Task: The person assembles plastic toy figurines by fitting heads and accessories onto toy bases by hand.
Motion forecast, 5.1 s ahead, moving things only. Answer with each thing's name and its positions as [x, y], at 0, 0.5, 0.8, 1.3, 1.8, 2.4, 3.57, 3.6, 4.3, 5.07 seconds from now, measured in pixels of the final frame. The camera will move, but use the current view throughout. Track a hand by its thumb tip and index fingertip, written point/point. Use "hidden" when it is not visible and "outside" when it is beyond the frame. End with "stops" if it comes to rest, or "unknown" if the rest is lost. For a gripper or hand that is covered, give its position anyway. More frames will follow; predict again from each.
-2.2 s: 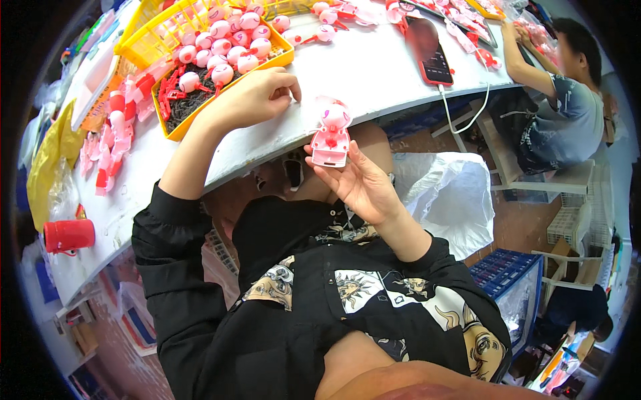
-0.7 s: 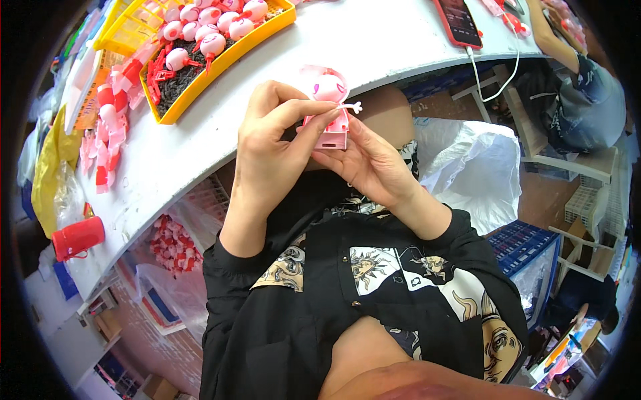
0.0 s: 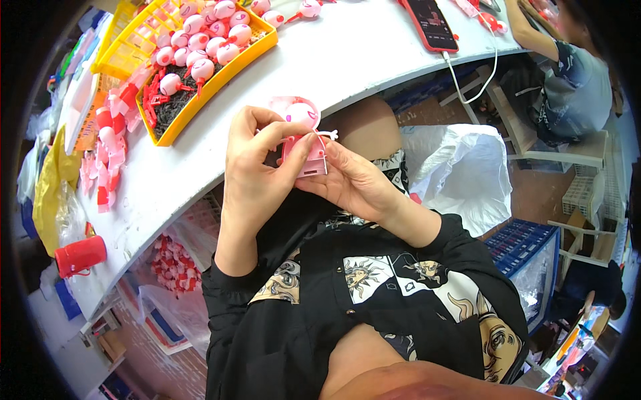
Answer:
left hand: [305, 139]/[301, 125] [187, 88]/[183, 84] [192, 83]/[190, 78] [175, 77]/[173, 79] [169, 78]/[166, 71] [168, 82]/[168, 73] [166, 84]/[164, 80] [166, 84]/[164, 80] [173, 84]/[171, 78] [175, 84]/[174, 80]

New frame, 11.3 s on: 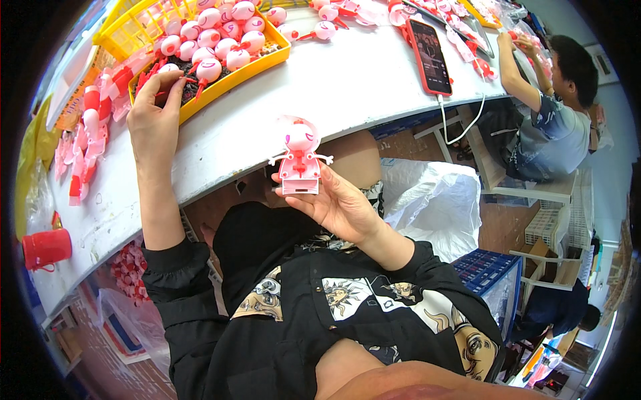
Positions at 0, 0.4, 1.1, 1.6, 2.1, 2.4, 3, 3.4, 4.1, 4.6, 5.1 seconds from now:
pink toy figurine with open body: [299, 160] [294, 162] [298, 161] [300, 170] [290, 172] [283, 169] stops
left hand: [181, 81]/[179, 72] [161, 79]/[160, 66] [339, 388]/outside [283, 196]/[282, 174] [279, 192]/[282, 187] [272, 189]/[274, 182] [268, 186]/[272, 179] unknown
right hand: [327, 165]/[294, 156] [324, 168]/[290, 160] [324, 165]/[292, 159] [332, 177]/[299, 163] [315, 180]/[292, 168] [308, 177]/[286, 167] [305, 176]/[282, 167] unknown

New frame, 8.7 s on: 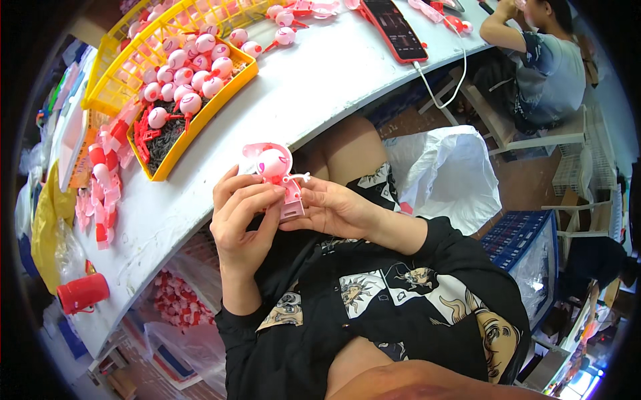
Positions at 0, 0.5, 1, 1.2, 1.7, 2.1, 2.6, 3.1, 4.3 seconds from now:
pink toy figurine with open body: [281, 184] [286, 182] [287, 171] [285, 175] [264, 188] [266, 194] [270, 187] [272, 182] hidden
pink and red toy shell half: hidden hidden hidden hidden [94, 240] [148, 211] [134, 207] [150, 208] [150, 208]
small white toy arm: hidden hidden [262, 173] [261, 175] [238, 189] [245, 196] [249, 190] [250, 183] hidden
left hand: [277, 197]/[279, 189] [281, 197]/[281, 187] [177, 195]/[160, 182] [90, 230]/[84, 225] [98, 233]/[93, 229] [139, 220]/[135, 212] [142, 217]/[125, 207] [134, 218]/[132, 210] [146, 216]/[137, 209]
right hand: [307, 187]/[279, 178] [306, 189]/[280, 179] [308, 173]/[274, 174] [308, 176]/[275, 173] [291, 188]/[253, 185] [292, 198]/[263, 187] [298, 190]/[265, 183] [300, 183]/[267, 177] unknown

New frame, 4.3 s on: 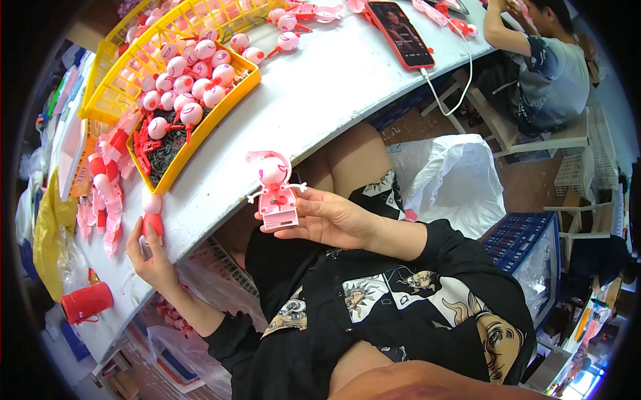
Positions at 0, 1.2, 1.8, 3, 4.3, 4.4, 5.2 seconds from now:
pink toy figurine with open body: hidden [279, 194] hidden [276, 200] hidden hidden [264, 211]
pink and red toy shell half: [152, 218] [152, 218] [152, 220] [140, 223] stops
small white toy arm: hidden [257, 196] hidden [255, 202] hidden hidden [244, 213]
left hand: [149, 227]/[140, 220] [160, 230]/[142, 218] [161, 231]/[142, 220] [148, 236]/[132, 228] stops

